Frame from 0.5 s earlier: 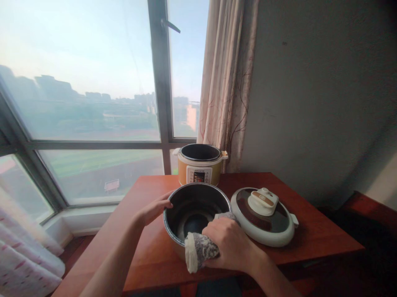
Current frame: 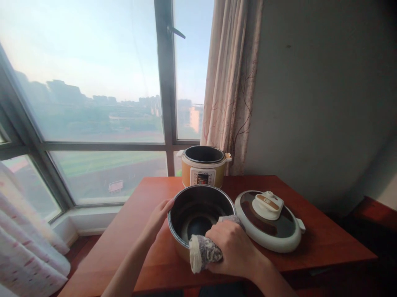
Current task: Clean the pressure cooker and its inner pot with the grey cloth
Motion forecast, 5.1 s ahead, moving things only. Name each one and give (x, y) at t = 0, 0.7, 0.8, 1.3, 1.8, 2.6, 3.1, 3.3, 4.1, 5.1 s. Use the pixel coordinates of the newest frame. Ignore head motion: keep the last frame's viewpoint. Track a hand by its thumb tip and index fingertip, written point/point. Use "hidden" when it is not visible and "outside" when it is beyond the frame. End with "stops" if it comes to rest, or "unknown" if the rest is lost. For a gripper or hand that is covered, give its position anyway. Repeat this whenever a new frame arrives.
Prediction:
grey cloth: (208, 247) (204, 242) (204, 242) (209, 241) (212, 236) (203, 242) (207, 239) (216, 230) (212, 240) (213, 242)
dark metal inner pot: (202, 219) (200, 218) (200, 217) (199, 217) (200, 218) (197, 219) (193, 216) (193, 216) (196, 221) (197, 223)
left hand: (175, 199)/(179, 202) (176, 219)/(177, 205) (176, 220)/(177, 205) (176, 212)/(182, 196) (173, 208)/(178, 195) (175, 225)/(169, 210) (175, 218)/(174, 199) (175, 215)/(175, 197) (174, 220)/(170, 208) (172, 203)/(176, 193)
right hand: (206, 266)/(211, 247) (187, 263)/(194, 248) (185, 263)/(193, 248) (207, 262)/(212, 243) (206, 247)/(209, 244) (192, 239)/(191, 247) (198, 261)/(206, 243) (214, 247)/(214, 233) (204, 264)/(207, 243) (210, 262)/(215, 244)

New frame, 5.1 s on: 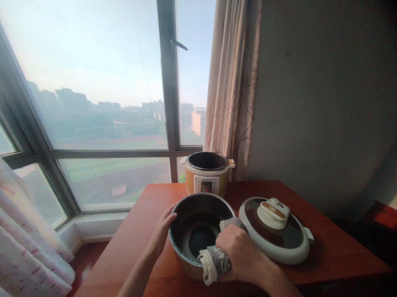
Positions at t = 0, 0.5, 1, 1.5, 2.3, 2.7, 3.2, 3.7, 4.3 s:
grey cloth: (220, 253) (212, 255) (209, 256) (222, 247) (211, 250) (212, 253) (224, 246) (217, 249) (217, 250)
left hand: (178, 212)/(181, 201) (187, 243)/(183, 233) (180, 239)/(186, 221) (178, 224)/(188, 209) (187, 238)/(183, 219) (181, 236)/(190, 223) (179, 220)/(185, 215) (189, 269)/(201, 251) (172, 237)/(179, 241)
right hand: (217, 275)/(222, 256) (201, 276)/(207, 260) (198, 270)/(208, 260) (218, 266)/(224, 246) (199, 263)/(210, 255) (199, 276)/(214, 259) (221, 266)/(226, 246) (207, 270)/(213, 251) (213, 274)/(218, 250)

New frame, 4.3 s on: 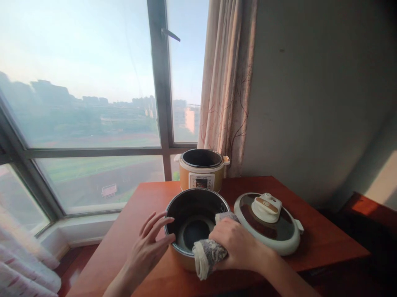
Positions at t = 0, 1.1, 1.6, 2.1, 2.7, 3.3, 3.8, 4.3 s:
grey cloth: (213, 247) (207, 256) (208, 263) (214, 257) (231, 242) (215, 239) (207, 238) (202, 229)
left hand: (166, 237)/(174, 241) (181, 254)/(188, 259) (166, 230)/(169, 241) (166, 223)/(174, 226) (225, 274)/(237, 249) (232, 228)/(227, 235) (220, 237)/(223, 232) (209, 223)/(213, 221)
right hand: (210, 272)/(214, 248) (200, 273)/(207, 259) (205, 293)/(213, 263) (218, 291)/(210, 251) (250, 250)/(237, 249) (241, 238)/(231, 225) (226, 231)/(218, 218) (239, 229)/(237, 222)

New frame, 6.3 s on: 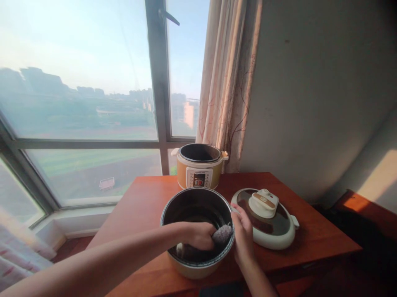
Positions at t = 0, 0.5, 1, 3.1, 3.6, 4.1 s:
grey cloth: (210, 239) (213, 235) (201, 244) (207, 237) hidden hidden
left hand: (209, 251)/(213, 253) (215, 243)/(221, 241) (194, 253)/(203, 253) (196, 245)/(203, 248) unknown
right hand: (231, 211)/(231, 204) (230, 207)/(228, 202) (231, 199)/(228, 196) (229, 218)/(228, 207) (229, 218)/(228, 206) (227, 208)/(227, 197)

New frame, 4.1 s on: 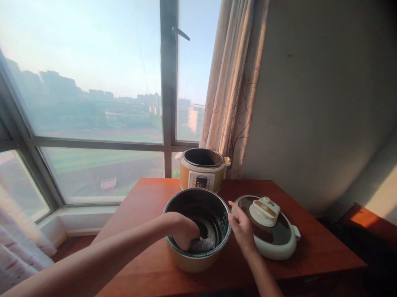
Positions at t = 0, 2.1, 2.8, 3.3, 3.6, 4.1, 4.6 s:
grey cloth: hidden (205, 239) (204, 244) (210, 240) (215, 233) (218, 231) (212, 245)
right hand: (229, 213)/(229, 203) (233, 218)/(231, 208) (231, 210)/(230, 200) (231, 206)/(228, 205) (237, 223)/(235, 218) (234, 230)/(236, 217) (230, 205)/(229, 199)

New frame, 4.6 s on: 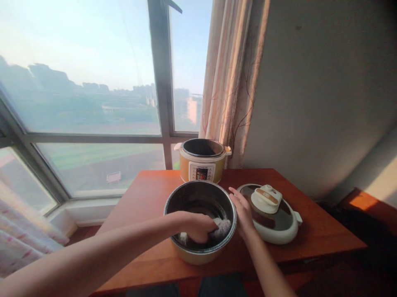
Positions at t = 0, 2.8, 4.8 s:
grey cloth: (212, 233) (205, 231) (210, 224)
left hand: (204, 238)/(210, 239) (192, 230)/(199, 238) (199, 231)/(205, 233)
right hand: (230, 193)/(229, 187) (231, 206)/(227, 198) (231, 193)/(229, 188)

